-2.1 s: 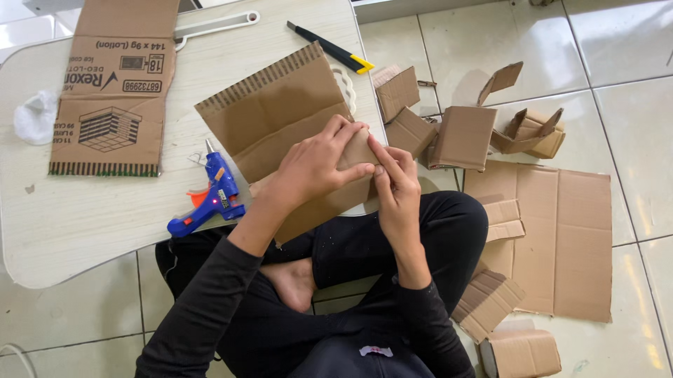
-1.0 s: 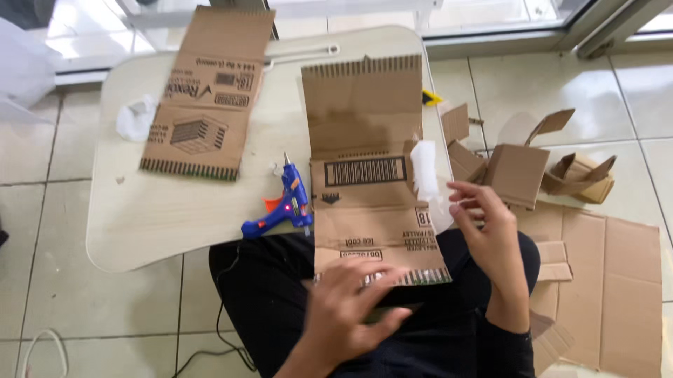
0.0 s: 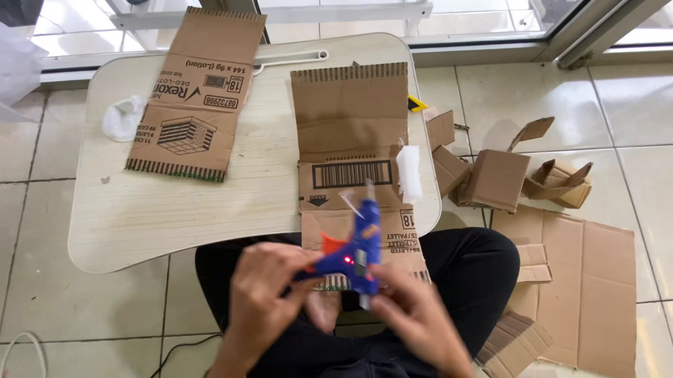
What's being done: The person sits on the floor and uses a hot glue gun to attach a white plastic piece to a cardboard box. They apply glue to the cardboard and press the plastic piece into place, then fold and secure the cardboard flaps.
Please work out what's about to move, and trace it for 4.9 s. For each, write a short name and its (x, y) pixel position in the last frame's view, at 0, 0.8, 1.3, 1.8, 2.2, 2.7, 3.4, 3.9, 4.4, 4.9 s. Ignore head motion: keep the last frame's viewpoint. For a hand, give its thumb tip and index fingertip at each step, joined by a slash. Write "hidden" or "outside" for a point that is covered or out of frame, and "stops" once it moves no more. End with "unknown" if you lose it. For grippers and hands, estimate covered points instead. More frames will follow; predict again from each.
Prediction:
blue hot glue gun: (355, 258) (435, 262) (434, 251) (427, 250) (428, 248) (427, 250) (434, 247) stops
left hand: (322, 276)/(321, 257) (342, 240)/(342, 211) stops
right hand: (373, 302)/(364, 274) (421, 258)/(400, 255) (418, 251)/(400, 253) (414, 248)/(398, 252) (415, 244)/(397, 253) (413, 247)/(396, 258) (418, 244)/(400, 255) stops

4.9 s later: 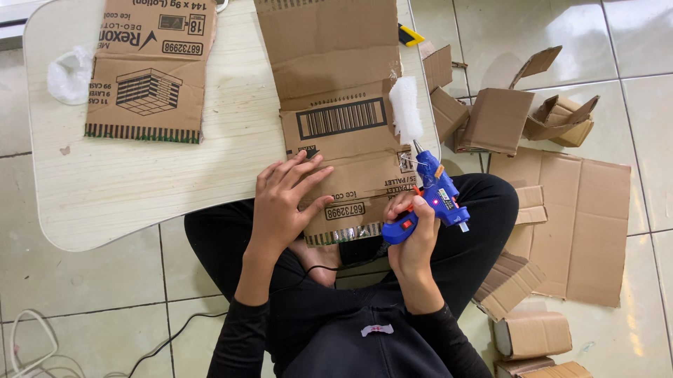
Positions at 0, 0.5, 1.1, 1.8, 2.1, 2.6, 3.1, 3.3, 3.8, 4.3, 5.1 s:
blue hot glue gun: (435, 196) (438, 195) (406, 207) (219, 162) (229, 159) (227, 153) stops
left hand: (337, 199)/(334, 170) (336, 198)/(333, 169) (329, 208)/(331, 175) (217, 212)/(201, 193) (211, 191)/(198, 179) (294, 223)/(315, 194) (314, 191)/(327, 180) (311, 182)/(322, 176) (315, 152)/(312, 149) (303, 148)/(295, 142) (311, 143)/(299, 147)
right hand: (416, 196)/(397, 212) (417, 196)/(400, 212) (386, 211)/(361, 202) (300, 271)/(300, 258) (424, 224)/(414, 223) (425, 187)/(422, 169) (413, 95)/(416, 72) (404, 102)/(410, 75) (402, 103)/(405, 84) (408, 101)/(408, 95) (416, 150)/(409, 114)

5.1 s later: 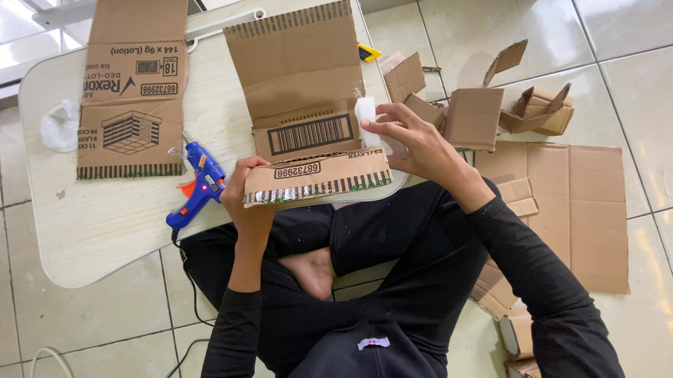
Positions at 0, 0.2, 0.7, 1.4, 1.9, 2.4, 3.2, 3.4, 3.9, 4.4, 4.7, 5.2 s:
creased cardboard sheet with barcode: (311, 134) (311, 136) (308, 135) (305, 110) (305, 111) (299, 106) (299, 102) (297, 101) (297, 100) (295, 100) (296, 103) (303, 107)
white plastic foam piece: (367, 121) (367, 123) (365, 121) hidden hidden (363, 105) hidden hidden hidden hidden hidden hidden
left hand: (279, 165)/(267, 170) (280, 166)/(266, 172) (292, 182)/(250, 163) (275, 123)/(251, 118) (278, 127)/(253, 125) (366, 157)/(350, 114) (365, 141)/(368, 90) (364, 141)/(367, 90) (363, 135)/(365, 94) (364, 134)/(365, 94) (362, 132)/(365, 92) (317, 145)/(289, 91)
right hand: (380, 159)/(367, 127) (377, 159)/(365, 129) (385, 150)/(366, 130) (370, 160)/(372, 133) (369, 160)/(371, 129) (368, 159)/(372, 136) (383, 131)/(373, 120) (370, 125)/(380, 97) (369, 128)/(372, 98) stops

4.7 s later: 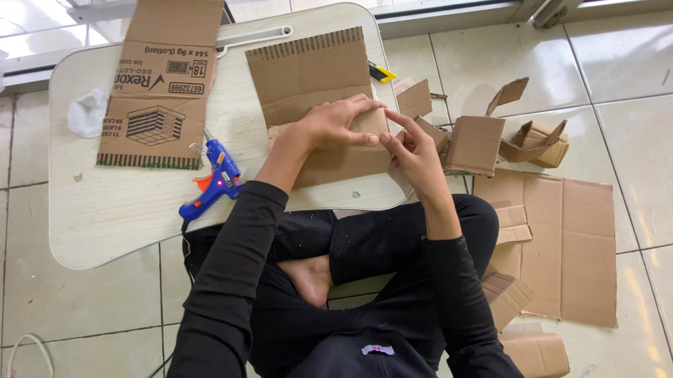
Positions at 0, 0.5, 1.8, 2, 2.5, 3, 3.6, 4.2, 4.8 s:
blue hot glue gun: (222, 176) (222, 176) (308, 118) (339, 119) (347, 111) (343, 108) (342, 109) (343, 104) (343, 110)
creased cardboard sheet with barcode: (318, 111) (321, 116) (325, 127) (323, 124) (324, 128) (325, 129) stops
left hand: (378, 143)/(382, 108) (341, 146)/(322, 96) (287, 116)/(311, 102) (324, 112)/(342, 108) (334, 100)/(338, 114) (327, 95)/(326, 115) (329, 97)/(331, 113) (330, 89)/(327, 116) (328, 95)/(326, 119)
right hand: (383, 136)/(387, 111) (386, 138)/(388, 112) (382, 180)/(382, 176) (397, 182)/(398, 158) (376, 181)/(402, 137) (377, 182)/(409, 132) stops

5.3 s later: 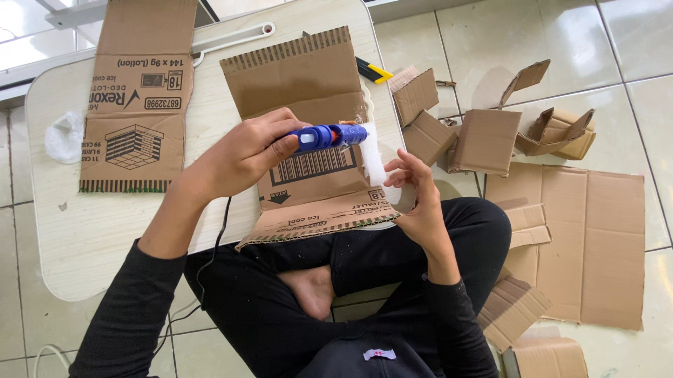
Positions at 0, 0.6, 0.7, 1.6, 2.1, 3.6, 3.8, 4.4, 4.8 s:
blue hot glue gun: (324, 136) (325, 155) (327, 163) (327, 175) (303, 174) (329, 217) stops
left hand: (298, 131)/(311, 146) (299, 154)/(316, 160) (302, 163)/(311, 176) (298, 173)/(299, 187) (267, 175)/(288, 187) (303, 217)/(320, 198) stops
right hand: (370, 205)/(402, 149) (370, 205)/(403, 150) (370, 203)/(403, 149) (369, 205)/(402, 148) (369, 206)/(402, 150) (389, 199)/(394, 155) (374, 199)/(395, 154) stops

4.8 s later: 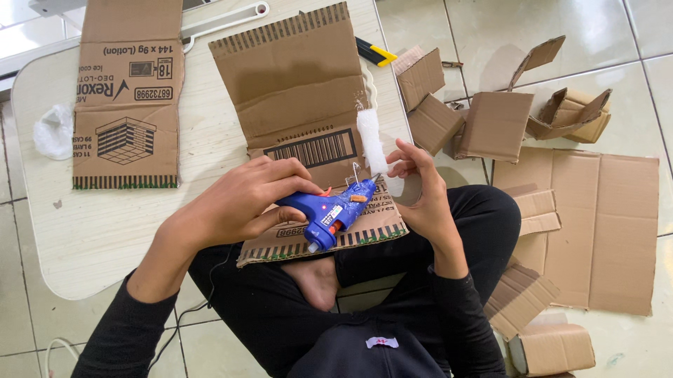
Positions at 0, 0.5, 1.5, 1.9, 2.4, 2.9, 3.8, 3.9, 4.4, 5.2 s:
blue hot glue gun: (331, 210) (232, 215) (212, 198) stops
creased cardboard sheet with barcode: (309, 148) (312, 148) (306, 149) (302, 140) (306, 151) (298, 150) (288, 131) (288, 131) (285, 131) (287, 125)
white plastic foam piece: (371, 142) (372, 142) (370, 145) (366, 138) (370, 145) (359, 139) (352, 114) stops
left hand: (304, 217)/(318, 193) (209, 237)/(219, 196) (327, 152)/(330, 96) (340, 131)/(348, 105) (269, 338)/(257, 210) (258, 197)/(239, 187) (251, 162)/(241, 166) (252, 160)/(241, 162) (358, 136)/(334, 93) (351, 129)/(348, 111)
right hand: (378, 195)/(399, 144) (385, 190)/(397, 147) (383, 208)/(383, 103) (376, 194)/(375, 105) (384, 206)/(381, 120) (369, 230)/(368, 127) (352, 130)/(351, 108) (354, 129)/(356, 124) (354, 129)/(358, 125) (349, 165)/(360, 124)

